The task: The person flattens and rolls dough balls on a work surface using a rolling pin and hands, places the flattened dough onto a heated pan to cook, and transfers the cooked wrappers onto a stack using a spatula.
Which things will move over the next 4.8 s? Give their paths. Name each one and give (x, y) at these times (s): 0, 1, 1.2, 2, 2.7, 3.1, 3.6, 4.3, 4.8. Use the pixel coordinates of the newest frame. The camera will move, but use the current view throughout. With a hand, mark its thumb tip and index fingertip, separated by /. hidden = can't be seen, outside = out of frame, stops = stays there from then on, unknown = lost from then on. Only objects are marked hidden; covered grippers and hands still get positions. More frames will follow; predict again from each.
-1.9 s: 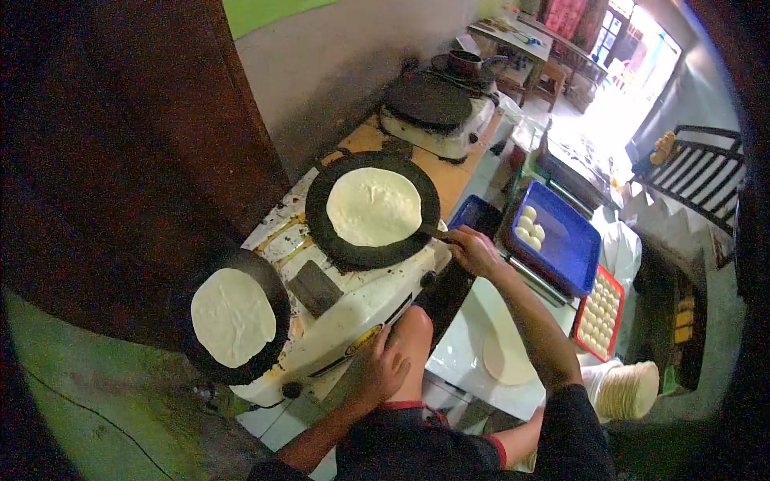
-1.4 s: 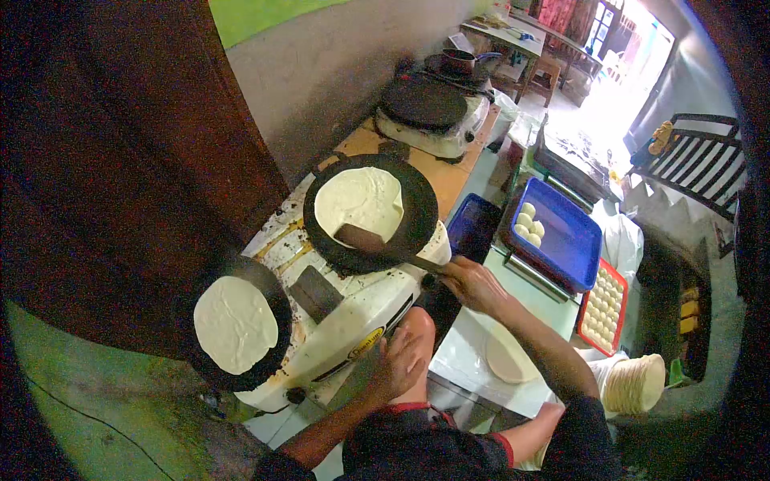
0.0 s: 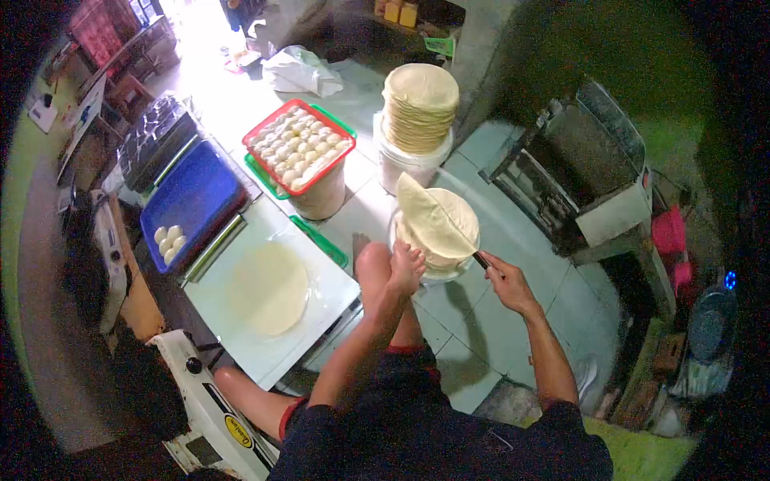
long dark spatula: (460, 238) (448, 223) (437, 227) (409, 221) stops
thin round dough sheet: (268, 289) (268, 289) (268, 289) (268, 289) (270, 293) (284, 328) (121, 399) (149, 393) (145, 384)
clear plastic sheet: (272, 292) (272, 292) (272, 292) (194, 225) (188, 209) stops
left hand: (398, 242)/(411, 247) (378, 299)/(367, 279) (302, 337)/(292, 321) (202, 263)/(192, 249) (232, 286)/(232, 286) (265, 334)/(277, 336) (105, 405)/(113, 403) (141, 395)/(134, 392) (156, 417)/(143, 409)
right hand: (491, 267)/(483, 249) (469, 268)/(471, 270) (463, 265)/(470, 260) (238, 259)/(240, 258) (253, 261)/(248, 261) (259, 319)/(243, 323) (104, 378)/(97, 375) (139, 392)/(130, 381) (159, 412)/(157, 398)

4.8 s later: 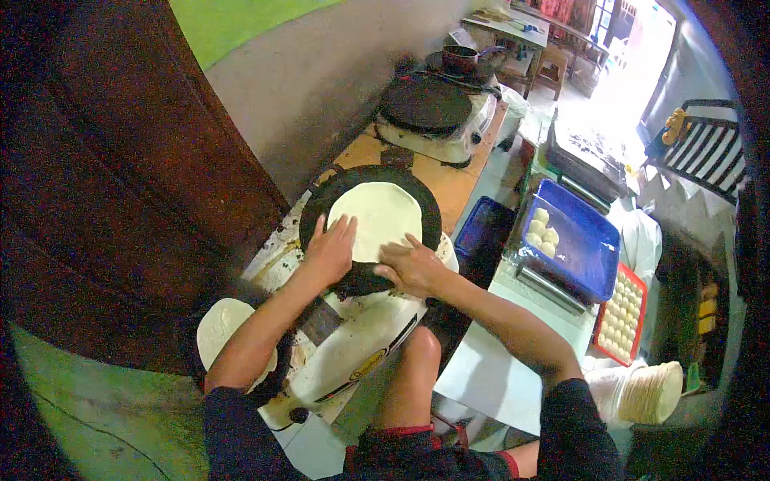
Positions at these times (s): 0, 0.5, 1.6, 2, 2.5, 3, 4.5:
steel rolling pin: (551, 290) (551, 290) (551, 290) (551, 290) (551, 290) (551, 290) (533, 340)
white dough ball: (551, 237) (551, 237) (552, 229) (534, 336) (520, 347) (528, 356) (528, 356)
clear plastic sheet: (571, 247) (570, 250) (551, 272) (561, 282) (560, 321) (533, 364) (523, 354)
left hand: (346, 252)/(349, 229) (488, 267)/(475, 237) (517, 288)/(514, 270) (538, 275)/(541, 272) (545, 311)/(553, 307) (478, 395)/(491, 375) (477, 405)/(484, 404)
right hand: (378, 275)/(382, 259) (603, 279)/(603, 273) (548, 226)/(558, 224) (534, 338)/(533, 325) (498, 348)/(523, 321) (584, 372)/(590, 360) (523, 342)/(533, 329)

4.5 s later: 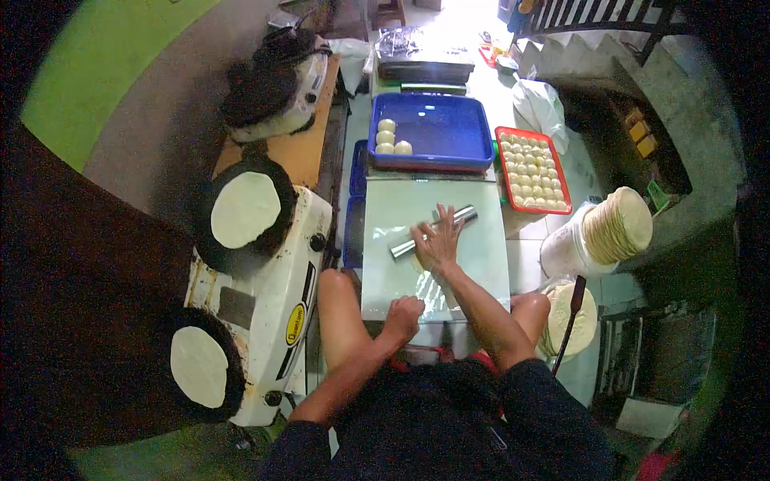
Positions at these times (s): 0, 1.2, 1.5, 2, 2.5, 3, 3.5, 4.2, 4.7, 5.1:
long dark spatula: (570, 322) (570, 322) (570, 322) (570, 322) (570, 322) (570, 322) (569, 288) (221, 393) (160, 387) (210, 400)
steel rolling pin: (433, 232) (430, 242) (438, 247) (436, 237) (429, 206) (429, 183) stops
thin round wrapper: (199, 366) (199, 366) (199, 366) (199, 366) (199, 366) (199, 366) (199, 366) (199, 366) (173, 382) (179, 390)
left hand: (413, 316)/(419, 311) (413, 318)/(419, 310) (413, 319)/(419, 310) (414, 320)/(420, 310) (426, 283)/(424, 267) (450, 241)/(446, 214) (443, 258)/(432, 231) (311, 387)/(303, 376) (309, 389)/(304, 379) (241, 396)/(240, 387)
right hand: (416, 238)/(420, 222) (423, 239)/(430, 201) (416, 256)/(408, 231) (433, 256)/(427, 228) (418, 214)/(421, 190) (562, 330)/(588, 326) (557, 335)/(566, 324) (291, 370)/(273, 365) (200, 373)/(194, 369) (282, 365)/(265, 364)

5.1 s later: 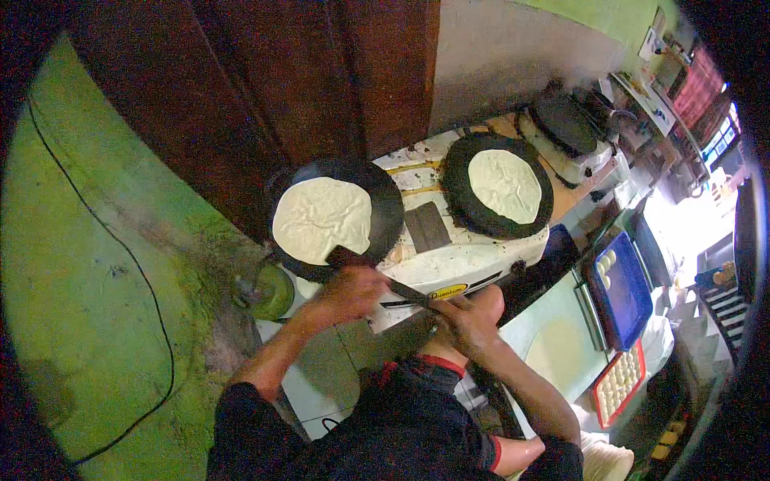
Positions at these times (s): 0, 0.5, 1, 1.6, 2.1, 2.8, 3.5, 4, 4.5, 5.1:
long dark spatula: (383, 280) (389, 264) (559, 369) outside outside outside (609, 454) stops
thin round wrapper: (321, 220) (350, 232) (554, 318) outside outside (544, 478) stops
white dough ball: (556, 354) (556, 354) (556, 354) (556, 354) (556, 354) (556, 354) (556, 354) (553, 359) (548, 372) (440, 264)
clear plastic sheet: (553, 351) (553, 351) (553, 351) (553, 351) (553, 351) (553, 351) (634, 311) (620, 293) stops
left hand: (379, 297)/(381, 287) (345, 240)/(334, 213) (515, 303)/(519, 290) (556, 477)/(547, 477) outside/(532, 474) (519, 385)/(535, 381) (636, 324)/(644, 316) (564, 333)/(568, 329) (551, 345)/(541, 346) (428, 247)/(430, 248)
right hand: (445, 319)/(432, 302) (407, 292)/(402, 274) (540, 405)/(549, 391) outside outside outside (585, 338)/(583, 339) (575, 351)/(579, 347) (570, 378)/(568, 353) (475, 257)/(459, 217)

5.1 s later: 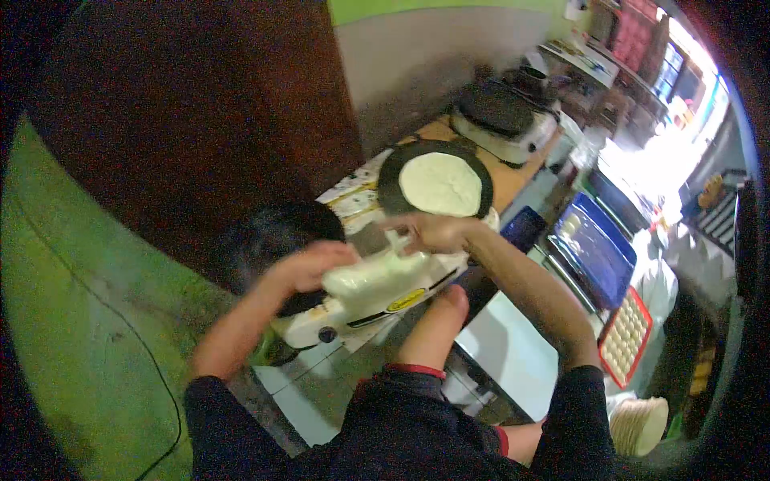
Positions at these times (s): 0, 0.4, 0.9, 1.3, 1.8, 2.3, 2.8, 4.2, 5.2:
steel rolling pin: (570, 281) (570, 281) (570, 281) (570, 281) (570, 281) (570, 281) (570, 281) (570, 281) (532, 334)
white dough ball: (375, 274) (276, 228) (293, 258) stops
white dough ball: (569, 218) (569, 218) (569, 218) (569, 218) (569, 218) (569, 218) (569, 218) (538, 328) (539, 334)
clear plastic sheet: (594, 250) (594, 250) (594, 250) (594, 250) (594, 250) (578, 279) (576, 276) (577, 311) (535, 337)
left hand: (356, 261)/(362, 262) (266, 259)/(267, 252) (278, 245)/(267, 231) (283, 297)/(282, 283) (333, 255)/(328, 247) (556, 234)/(539, 231) (545, 254)/(541, 221) (559, 281)/(562, 277) (484, 372)/(493, 369)
right hand: (401, 258)/(380, 227) (303, 248)/(299, 237) (290, 257)/(293, 235) (309, 310)/(306, 302) (521, 271)/(516, 270) (623, 308)/(616, 313) (586, 233)/(588, 238) (522, 327)/(546, 310) (522, 334)/(537, 314)

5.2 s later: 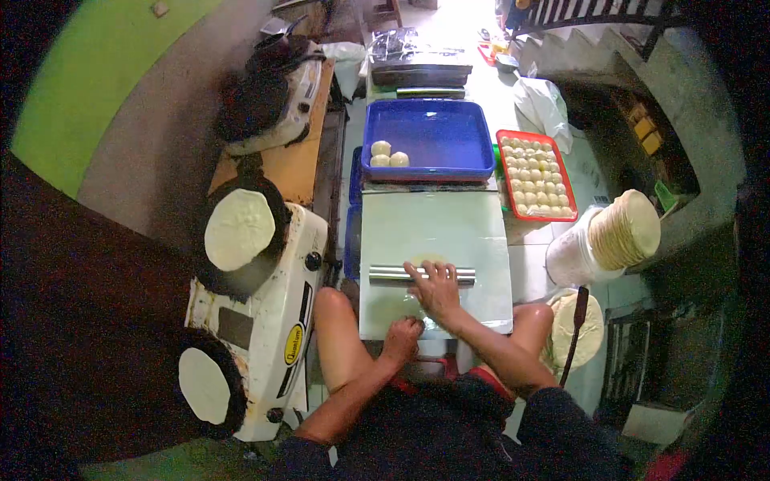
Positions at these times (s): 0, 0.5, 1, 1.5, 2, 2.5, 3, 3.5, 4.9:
long dark spatula: (575, 334) (575, 334) (575, 334) (575, 334) (575, 334) (575, 334) (575, 334) (575, 334) (227, 227)
steel rolling pin: (422, 274) (421, 249) (434, 261) (430, 254) (433, 259) (442, 256) (427, 212) (426, 195) (426, 195)
thin round dough sheet: (239, 230) (239, 230) (239, 230) (239, 230) (239, 230) (239, 230) (239, 230) (239, 230) (221, 226)
left hand: (413, 338)/(419, 330) (412, 338)/(417, 332) (415, 335)/(418, 333) (414, 342)/(419, 330) (416, 339)/(418, 328) (413, 337)/(419, 332) (432, 288)/(432, 261) (453, 272)/(452, 244) (306, 317)/(295, 300)
right hand: (412, 284)/(407, 258) (409, 265)/(410, 243) (417, 268)/(415, 247) (422, 246)/(424, 249) (416, 269)/(405, 240) (437, 277)/(424, 254) (426, 221)/(420, 198) (561, 366)/(589, 356) (265, 231)/(257, 225)

